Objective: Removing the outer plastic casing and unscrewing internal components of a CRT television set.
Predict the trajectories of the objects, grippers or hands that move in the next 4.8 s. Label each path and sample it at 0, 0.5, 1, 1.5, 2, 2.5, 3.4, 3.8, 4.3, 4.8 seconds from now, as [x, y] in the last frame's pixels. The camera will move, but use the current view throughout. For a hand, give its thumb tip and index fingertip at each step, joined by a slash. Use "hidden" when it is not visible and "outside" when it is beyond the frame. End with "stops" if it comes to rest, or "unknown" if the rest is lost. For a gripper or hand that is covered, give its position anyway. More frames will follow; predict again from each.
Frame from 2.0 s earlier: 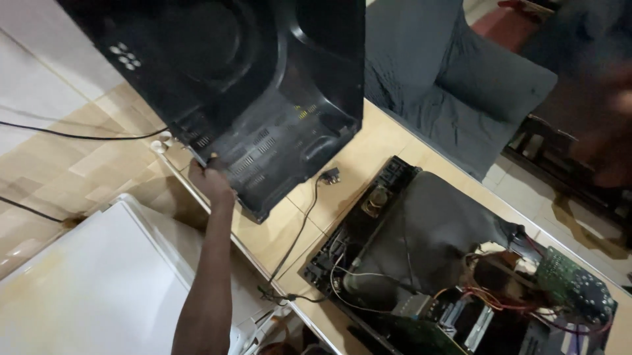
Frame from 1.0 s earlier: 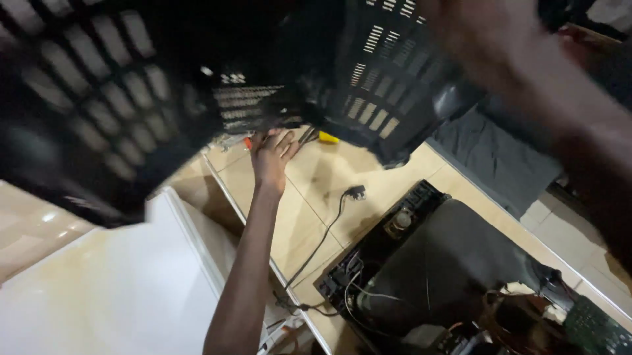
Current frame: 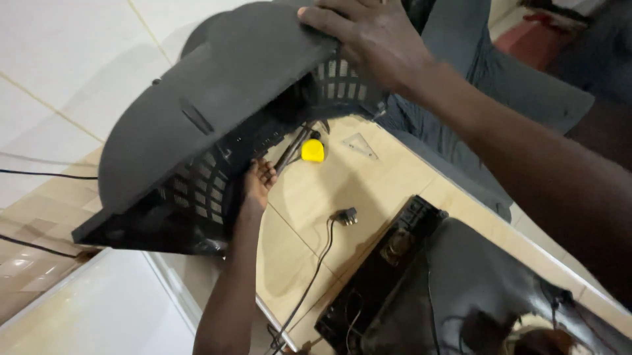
black plastic TV back casing: [222, 128] [322, 226] stops
left hand: [256, 158]/[264, 160] [316, 222]/[320, 231] outside outside outside outside outside outside outside outside
right hand: [339, 37]/[305, 12] [592, 244]/[582, 180] unknown

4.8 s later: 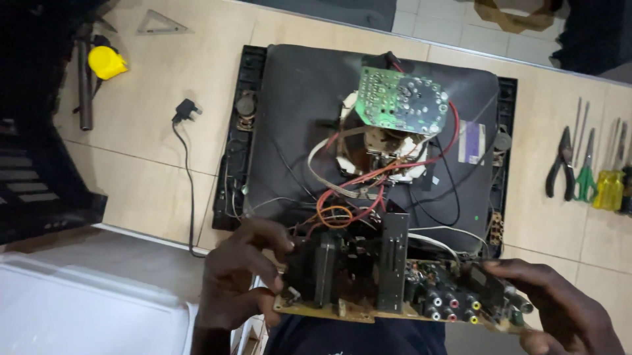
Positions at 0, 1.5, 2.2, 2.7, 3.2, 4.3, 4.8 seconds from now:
opened CRT television: [367, 148] [367, 148] [366, 160] [359, 159] [358, 148] [361, 138] [360, 135]
main circuit board with AV sockets: [393, 281] [390, 268] [384, 209] stops
left hand: [271, 308]/[276, 288] [228, 283]/[240, 242] [226, 157]/[230, 153] [234, 155]/[231, 147] [232, 146]/[229, 134] [204, 202]/[201, 192] [160, 193]/[163, 178]
right hand: [513, 322]/[497, 261] [507, 313]/[508, 249] [503, 211]/[505, 213] [508, 202]/[509, 223] [511, 180]/[516, 202] [505, 190]/[509, 193] outside

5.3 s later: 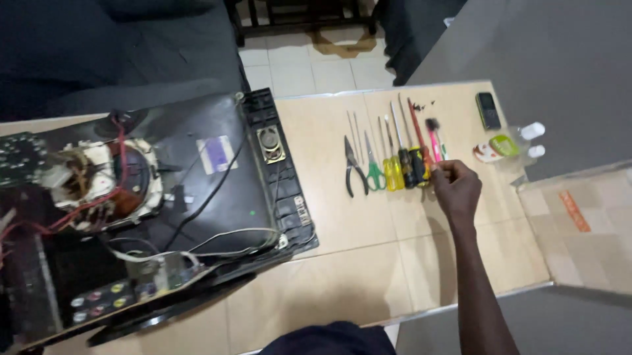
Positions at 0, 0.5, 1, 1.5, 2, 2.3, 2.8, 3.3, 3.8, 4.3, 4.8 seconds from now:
yellow and black screwdriver: [417, 163] [420, 150] [436, 162] [331, 276] [309, 317] [327, 341] [376, 289] [383, 259] [353, 228] [341, 214] [304, 205]
right hand: [434, 166]/[438, 166] [415, 145]/[421, 154] [442, 160]/[449, 160] [343, 282]/[343, 273] [323, 328]/[320, 317] [348, 339]/[327, 310] [427, 298]/[417, 270] [387, 250]/[397, 244] [356, 223]/[370, 212] [339, 204]/[352, 198] [298, 221]/[295, 189]

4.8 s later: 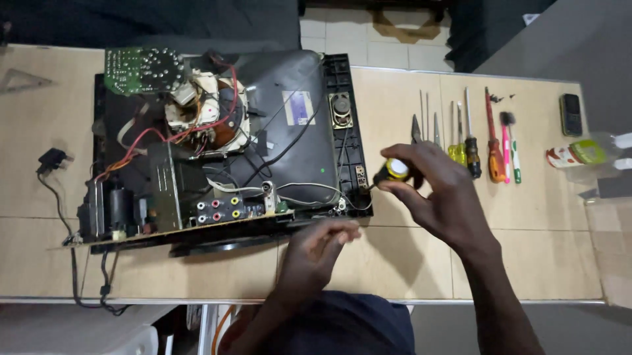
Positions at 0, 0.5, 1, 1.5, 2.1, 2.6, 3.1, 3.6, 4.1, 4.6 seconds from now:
yellow and black screwdriver: [391, 171] [383, 174] [395, 166] [392, 171] [400, 171] [400, 175] [404, 171] [403, 171] [405, 183] [406, 174]
left hand: [344, 233]/[356, 227] [399, 174]/[402, 135] [404, 180]/[395, 157] [402, 195]/[393, 158] [382, 187]/[394, 162] [380, 191]/[399, 168] [385, 186]/[395, 171] [385, 186]/[393, 163] [355, 183]/[368, 171] [358, 189]/[365, 177]
right hand: [381, 185]/[385, 154] [406, 183]/[380, 160] [389, 179]/[402, 159] [382, 191]/[391, 154] [402, 186]/[398, 160] [389, 184]/[396, 164] [409, 179]/[401, 160] [404, 179]/[399, 158] [405, 190]/[407, 170] [405, 173]/[417, 143]

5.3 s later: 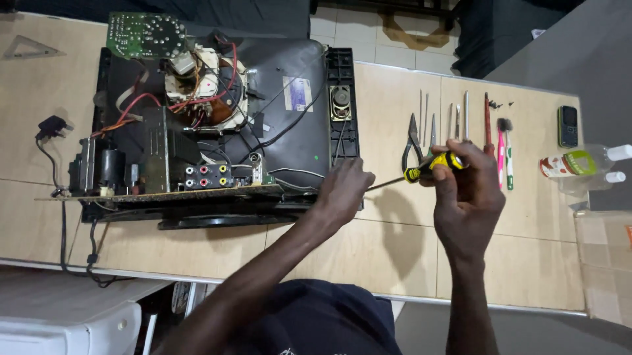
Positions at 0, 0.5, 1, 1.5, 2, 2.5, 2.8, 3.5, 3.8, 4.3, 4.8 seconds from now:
yellow and black screwdriver: [427, 171] [444, 180] [470, 191] [504, 204] [492, 191] [427, 230] [425, 255] [589, 258] [610, 278] [458, 173] [428, 129]
left hand: [364, 186]/[365, 184] [358, 181]/[361, 181] [354, 186]/[363, 187] [355, 185]/[366, 177] [368, 218]/[371, 220] [382, 229]/[381, 215] [392, 245]/[385, 231] [364, 251]/[359, 243] [331, 255]/[329, 252] [370, 201]/[358, 164] [367, 189]/[354, 160]
right hand: [442, 165]/[456, 141] [476, 176]/[491, 162] [507, 192]/[521, 181] [547, 209]/[560, 202] [549, 195]/[521, 188] [403, 230]/[403, 221] [395, 253]/[395, 250] [577, 250]/[573, 263] [587, 256]/[590, 267] [456, 170]/[457, 154] [416, 131]/[435, 109]

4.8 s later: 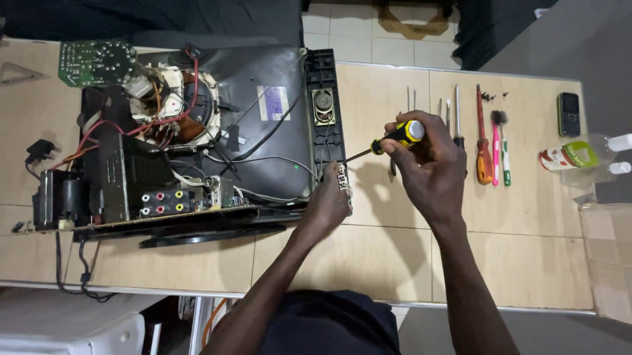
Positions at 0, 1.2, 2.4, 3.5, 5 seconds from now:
yellow and black screwdriver: [395, 138] [354, 145] [345, 134] [355, 137] [385, 141]
left hand: [351, 196]/[337, 166] [353, 153]/[364, 144] [354, 153]/[353, 129] [344, 170]/[347, 152] [339, 167]/[342, 164]
right hand: [383, 141]/[401, 117] [362, 144]/[327, 138] [335, 144]/[353, 125] [350, 142]/[359, 118] [367, 137]/[387, 114]

